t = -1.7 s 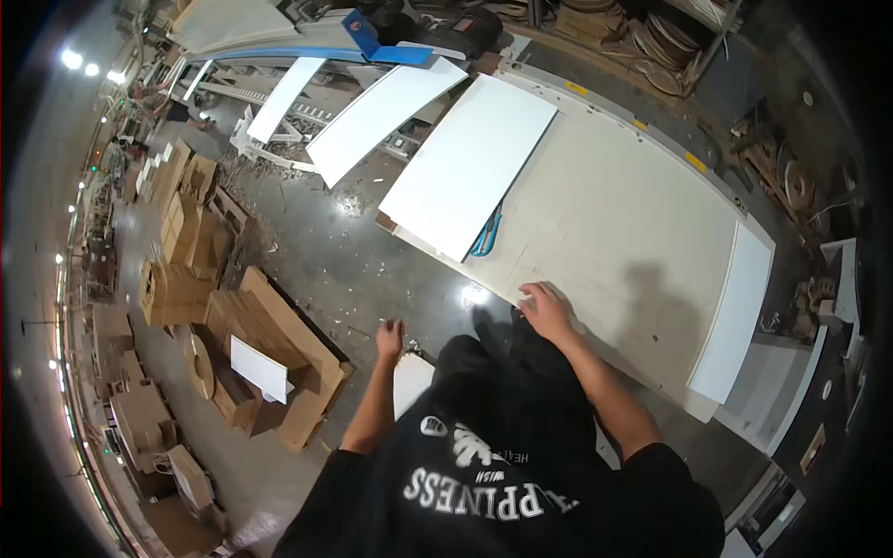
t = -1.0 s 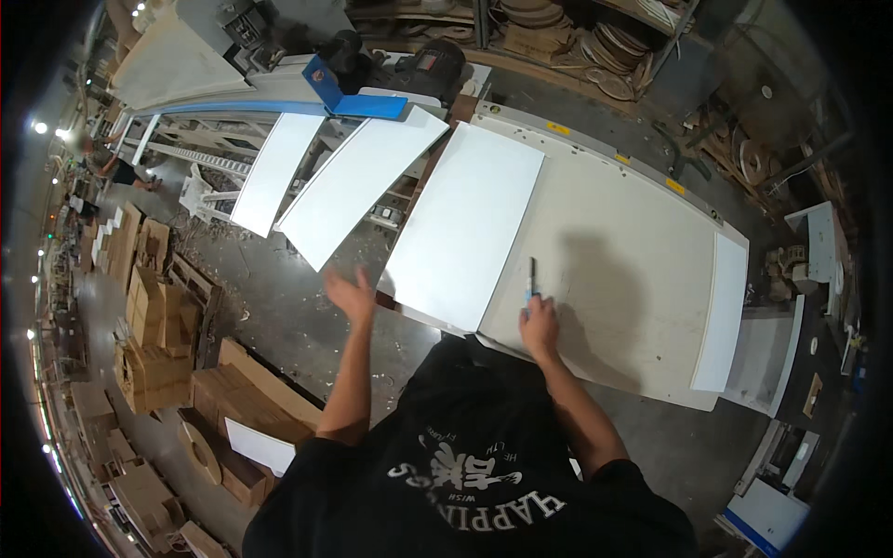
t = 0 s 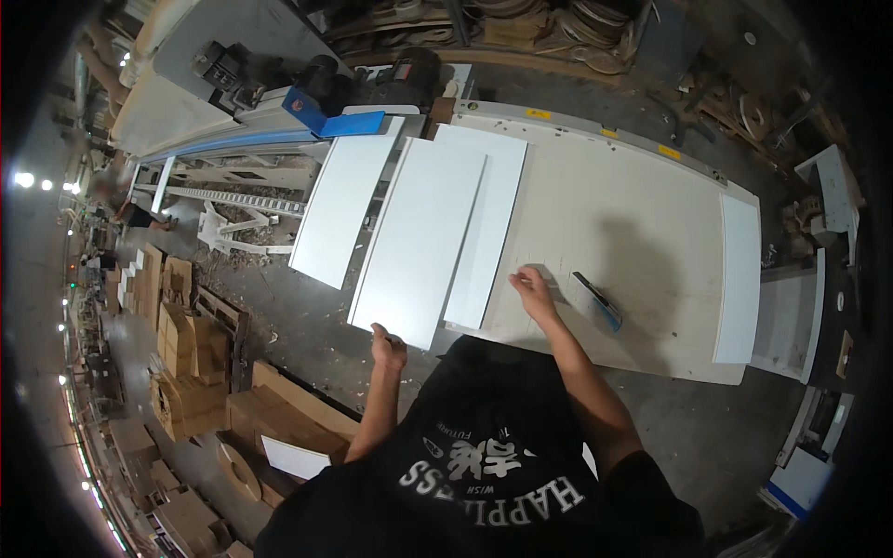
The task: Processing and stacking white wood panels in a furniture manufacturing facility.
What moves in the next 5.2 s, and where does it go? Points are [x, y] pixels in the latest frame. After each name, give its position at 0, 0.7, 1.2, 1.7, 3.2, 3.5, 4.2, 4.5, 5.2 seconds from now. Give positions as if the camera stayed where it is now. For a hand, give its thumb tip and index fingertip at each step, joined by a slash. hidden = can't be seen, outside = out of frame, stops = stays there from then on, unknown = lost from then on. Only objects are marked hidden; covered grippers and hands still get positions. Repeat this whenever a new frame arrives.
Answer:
white grooved wood panel: [416, 240] [406, 293] [418, 275] [316, 380] [719, 285] [726, 273] [731, 288] stops
white grooved wood panel: [342, 201] [342, 201] [342, 201] [342, 201] [342, 201] [342, 201] [342, 201] [368, 202] [403, 263]
left hand: [377, 320]/[389, 315] [346, 386]/[355, 363] [358, 344]/[368, 310] [363, 344]/[378, 311] [484, 366]/[471, 357] [478, 368]/[465, 362] [260, 234]/[260, 225] [300, 254]/[318, 267] [348, 350]/[369, 346]
right hand: [509, 278]/[517, 271] [497, 243]/[468, 254] [541, 275]/[521, 284] [435, 375]/[415, 351] [755, 286]/[751, 286] [743, 283]/[751, 279] [579, 312]/[581, 304] [576, 309]/[579, 303] [408, 253]/[417, 250]

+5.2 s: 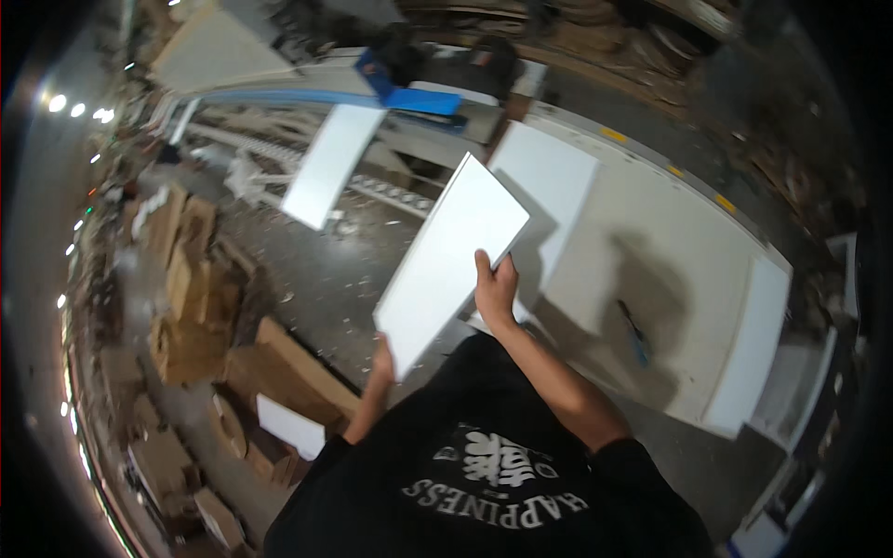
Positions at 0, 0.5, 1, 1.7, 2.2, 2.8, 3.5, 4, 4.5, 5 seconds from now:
white grooved wood panel: [446, 262] [348, 306] [384, 326] [519, 244] [510, 263] [482, 267] [538, 196] [472, 262] hidden hidden
white grooved wood panel: [332, 163] [332, 163] [332, 163] [332, 163] [396, 190] [420, 212] [507, 281] [507, 271] [540, 286] [528, 269]
left hand: [369, 339]/[389, 337] [393, 380]/[412, 382] [399, 403]/[419, 407] [430, 319]/[440, 339] [331, 246]/[343, 259] [351, 284]/[368, 300] [389, 336]/[397, 348] [405, 325]/[414, 335] [396, 324]/[407, 345] [408, 322]/[408, 336]
right hand: [464, 257]/[471, 254] [327, 358]/[322, 312] [379, 338]/[386, 305] [561, 266]/[571, 250] [547, 263]/[553, 253] [522, 258]/[507, 256] [513, 255]/[506, 263] [510, 254]/[507, 268] [506, 252]/[500, 277] [510, 252]/[507, 272]

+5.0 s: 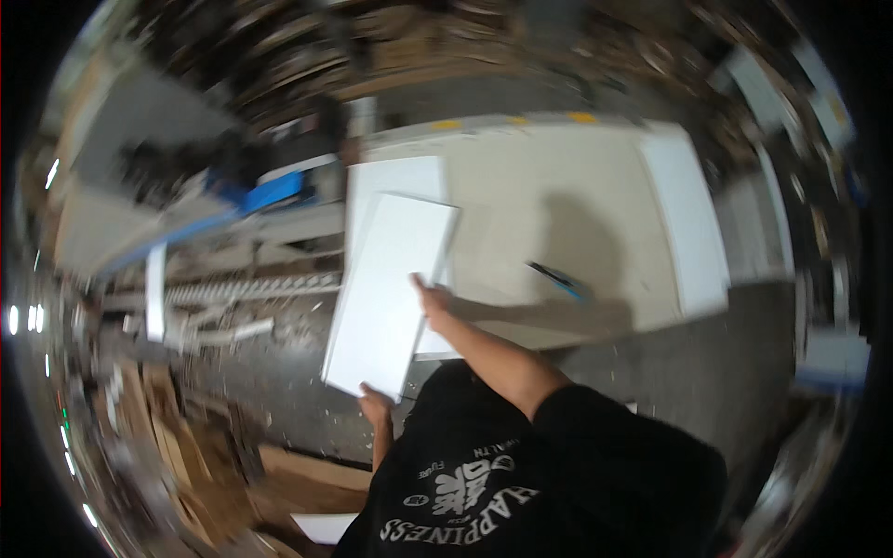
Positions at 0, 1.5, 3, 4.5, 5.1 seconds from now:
white grooved wood panel: [155, 292] [155, 292] [199, 310] [322, 376] [279, 411]
left hand: [357, 387]/[367, 398] [338, 392]/[349, 398] [271, 353]/[278, 348] [369, 390]/[371, 383] [289, 443]/[296, 438]
right hand: [401, 278]/[412, 297] [418, 267]/[419, 271] [418, 276]/[420, 285] [408, 286]/[406, 284] [329, 348]/[318, 353]

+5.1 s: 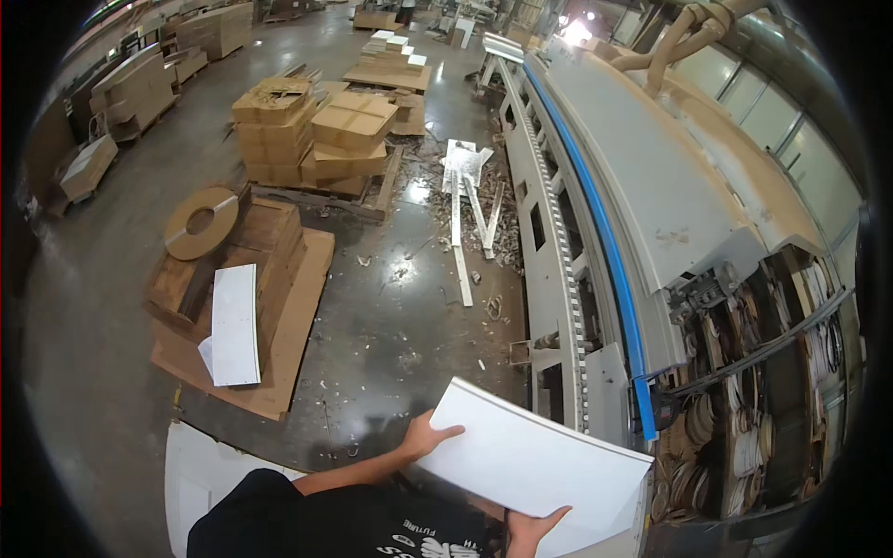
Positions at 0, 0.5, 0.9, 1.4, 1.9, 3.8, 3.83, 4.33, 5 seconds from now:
white grooved wood panel: [534, 465] [497, 285] [446, 160] [454, 96] [469, 73] [480, 43] [479, 43] [491, 46] [504, 50]
left hand: [461, 429]/[447, 418] [425, 292]/[405, 274] [382, 179]/[371, 180] [399, 100]/[396, 108] [411, 76]/[414, 85] [445, 41]/[444, 47] [446, 41]/[444, 47] [469, 42]/[465, 47] [482, 42]/[476, 48]
right hand: [567, 504]/[551, 482] [548, 338]/[522, 318] [500, 196]/[471, 189] [496, 129]/[477, 132] [482, 104]/[474, 111] [481, 50]/[479, 56] [481, 50]/[479, 56] [498, 52]/[496, 58] [509, 56]/[509, 62]

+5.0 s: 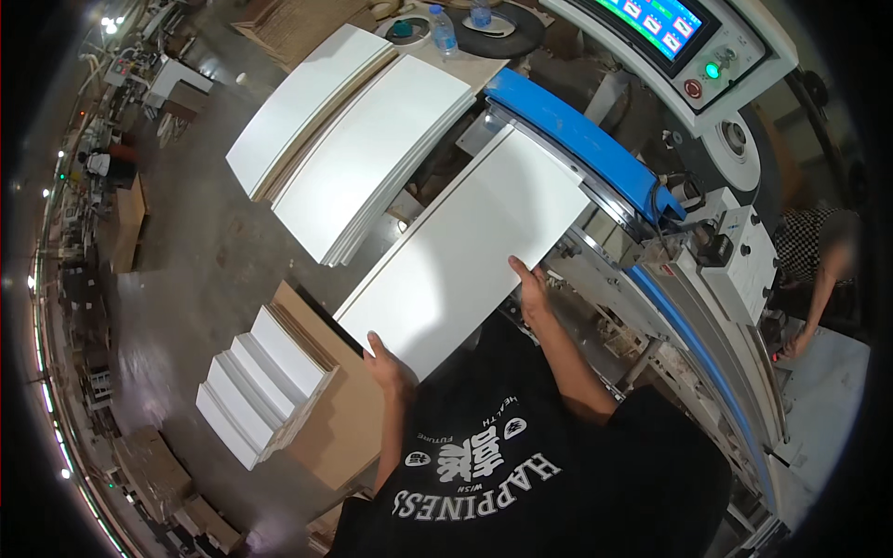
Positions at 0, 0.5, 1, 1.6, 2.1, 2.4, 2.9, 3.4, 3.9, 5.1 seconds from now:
white grooved wood panel: [460, 254] [438, 228] [356, 205] [356, 159] [356, 159] [356, 159] hidden hidden hidden hidden
left hand: [368, 334]/[372, 335] [342, 326]/[355, 315] [295, 279]/[307, 274] [364, 214]/[366, 194] [541, 392]/[546, 376] [614, 462]/[624, 446] [624, 476]/[628, 466] [666, 524]/[669, 518] [656, 487]/[655, 480] [679, 555]/[679, 552]
right hand: [510, 259]/[517, 250] [477, 239]/[491, 226] [400, 209]/[419, 218] [510, 334]/[514, 343] [501, 452]/[509, 449] [536, 463]/[536, 463] [508, 493]/[509, 490] [518, 488]/[513, 480] [538, 520]/[532, 516] outside

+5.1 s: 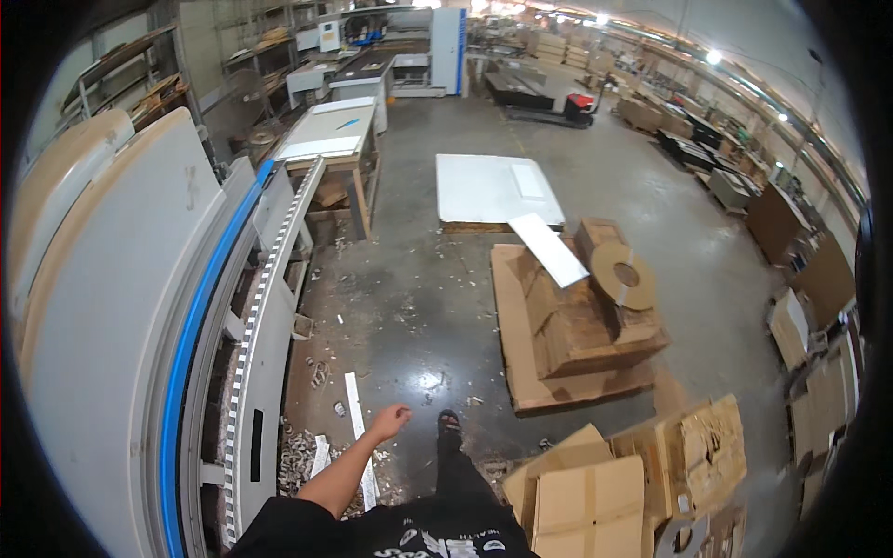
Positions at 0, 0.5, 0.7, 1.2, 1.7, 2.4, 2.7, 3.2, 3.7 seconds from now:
stack of white wood panels: [320, 146] [320, 146] [320, 146] [320, 146] [320, 146] [322, 153] [325, 145] [335, 137] [344, 143]
left hand: [408, 411]/[408, 408] [346, 403]/[349, 407] [369, 402]/[372, 399] [383, 215]/[382, 218] [360, 159]/[352, 160] [349, 171]/[343, 182] [353, 163]/[348, 175] [367, 151]/[368, 162] [367, 154]/[377, 167]
right hand: [510, 486]/[505, 488] [518, 289]/[516, 292] [501, 257]/[498, 261] [475, 273]/[476, 278] [465, 184]/[468, 189] [367, 140]/[364, 148] [363, 146]/[353, 151] [366, 137]/[362, 147] [371, 141]/[374, 146]

